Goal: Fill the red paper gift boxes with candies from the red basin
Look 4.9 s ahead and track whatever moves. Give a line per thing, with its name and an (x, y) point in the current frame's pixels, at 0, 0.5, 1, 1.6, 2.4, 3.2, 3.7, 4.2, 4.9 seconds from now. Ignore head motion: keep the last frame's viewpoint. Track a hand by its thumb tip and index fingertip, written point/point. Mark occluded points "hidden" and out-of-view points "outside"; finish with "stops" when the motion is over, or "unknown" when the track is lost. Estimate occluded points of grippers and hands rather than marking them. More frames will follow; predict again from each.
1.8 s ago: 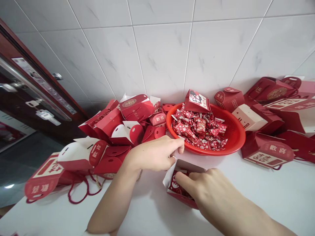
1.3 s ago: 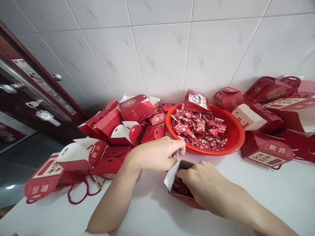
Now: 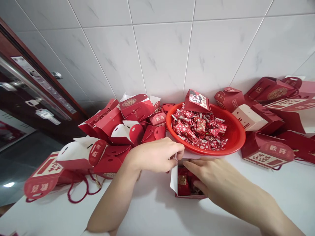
small red gift box with gold emblem: (187, 182) (195, 182) (195, 181) (192, 181) (182, 180) (182, 188) (180, 186) (183, 186) (182, 182)
left hand: (172, 162)/(176, 165) (178, 164)/(178, 177) (194, 188)/(179, 173) (192, 177)/(190, 167) (186, 173)/(182, 168) (177, 200)/(178, 167) (179, 183)/(177, 166) (178, 177)/(176, 172) (179, 175)/(179, 174)
right hand: (204, 176)/(190, 179) (210, 180)/(186, 163) (208, 170)/(191, 161) (201, 170)/(204, 177) (191, 173)/(186, 154) (190, 175)/(187, 157) (194, 176)/(186, 161) (191, 181)/(183, 167) (189, 189)/(182, 179)

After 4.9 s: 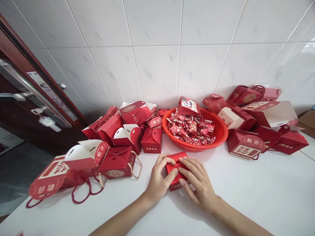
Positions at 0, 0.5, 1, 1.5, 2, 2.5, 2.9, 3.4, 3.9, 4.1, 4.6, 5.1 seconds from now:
small red gift box with gold emblem: (176, 168) (177, 166) (232, 175) outside (303, 177) stops
red gift box with white lining and cord handle: (271, 113) (271, 113) (271, 113) (271, 113) (271, 113) (271, 113) (270, 113) (279, 98) (187, 174) (178, 165) (171, 162) (174, 161)
left hand: (175, 167)/(175, 167) (173, 163)/(177, 165) (175, 170)/(176, 161) (179, 173)/(180, 166) (179, 174)/(181, 167) (179, 173)/(182, 171) (179, 175)/(184, 171) (179, 175)/(183, 173) (156, 154)/(163, 152) (152, 155)/(158, 146) (151, 161)/(160, 156) (159, 159)/(162, 157)
right hand: (183, 177)/(177, 169) (177, 185)/(172, 171) (233, 181)/(234, 178) outside outside (260, 129)/(264, 128) (262, 120)/(260, 121) outside (207, 163)/(203, 162) (192, 158)/(189, 159) (187, 151)/(182, 156) (188, 146)/(187, 151)

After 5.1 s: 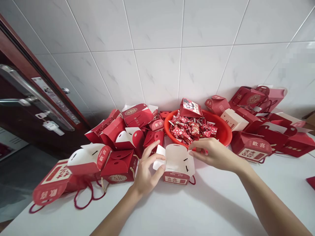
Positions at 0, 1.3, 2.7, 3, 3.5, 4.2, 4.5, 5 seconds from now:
red candy packet with gold and white pattern: hidden hidden hidden hidden hidden (194, 123) (188, 122) (186, 125)
left hand: (162, 163)/(165, 161) (183, 129)/(183, 131) (183, 132)/(185, 135) (183, 132)/(184, 135) (183, 132)/(184, 135) (186, 128)/(186, 124) (185, 123)/(185, 123) (183, 117)/(172, 129)
right hand: (192, 150)/(191, 154) (206, 147)/(192, 141) (204, 130)/(209, 133) (206, 128)/(210, 128) (207, 127)/(202, 128) (199, 118)/(204, 126) (193, 118)/(198, 126) (188, 125)/(197, 136)

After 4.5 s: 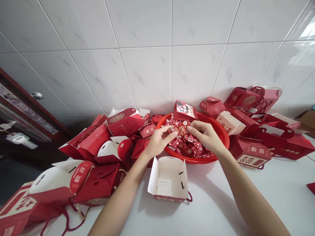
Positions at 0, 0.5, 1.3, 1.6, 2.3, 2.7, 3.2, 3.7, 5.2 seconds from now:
red candy packet with gold and white pattern: (182, 130) (179, 135) (178, 129) (179, 130) (174, 131) (174, 129) hidden hidden hidden
red flower-patterned candy packet: hidden hidden hidden hidden (188, 136) (189, 127) (181, 129) (179, 132) (178, 129)
left hand: (178, 132)/(178, 131) (175, 126)/(163, 140) (182, 138)/(182, 133) (182, 138)/(182, 132) (176, 134)/(174, 133) (174, 131)/(169, 116) (178, 135)/(178, 133) (177, 131)/(173, 138) (177, 131)/(175, 138)
right hand: (186, 127)/(192, 135) (181, 136)/(192, 146) (182, 134)/(189, 147) (181, 137)/(187, 147) (190, 138)/(184, 132) (188, 133)/(191, 131) (180, 134)/(182, 133) (182, 138)/(182, 129) (212, 128)/(204, 124)

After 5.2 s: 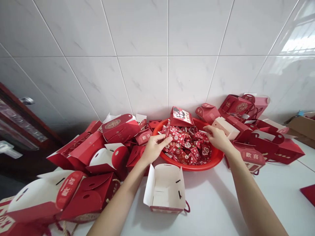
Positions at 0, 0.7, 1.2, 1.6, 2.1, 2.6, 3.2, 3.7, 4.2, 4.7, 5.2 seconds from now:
left hand: (174, 138)/(172, 144) (173, 137)/(169, 146) (173, 137)/(168, 146) (174, 138)/(166, 147) (171, 136)/(168, 143) (168, 138)/(175, 136) (169, 143)/(176, 143) (177, 142)/(172, 153) (175, 139)/(170, 149) (176, 140)/(172, 150) (176, 140)/(174, 148)
right hand: (208, 133)/(201, 129) (206, 147)/(196, 143) (205, 141)/(199, 139) (199, 134)/(198, 131) (192, 134)/(190, 130) (192, 132)/(191, 127) (183, 133)/(182, 131) (182, 133)/(183, 135) (185, 130)/(185, 132) (184, 132)/(186, 135) (182, 134)/(180, 133)

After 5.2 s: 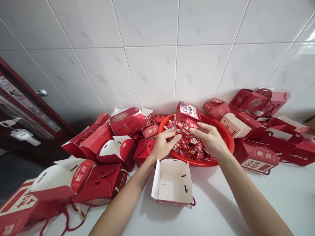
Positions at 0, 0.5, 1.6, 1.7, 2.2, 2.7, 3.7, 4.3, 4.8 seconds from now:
red candy packet with white lettering: (188, 127) (199, 122) hidden hidden hidden hidden hidden hidden hidden
red and white wrapped candy: hidden hidden (190, 132) (191, 132) (188, 134) (188, 136) (196, 126) (201, 128) hidden
left hand: (183, 134)/(180, 143) (180, 137)/(183, 136) (180, 137)/(183, 136) (180, 137)/(183, 136) (181, 136)/(182, 137) (181, 136)/(182, 138) (176, 137)/(182, 135) stops
right hand: (190, 129)/(188, 128) (200, 121)/(197, 122) (191, 140)/(196, 133) (191, 139)/(195, 132) (189, 139)/(189, 132) (191, 144)/(188, 132) (197, 129)/(196, 123) (203, 131)/(200, 126) (205, 136)/(206, 134)

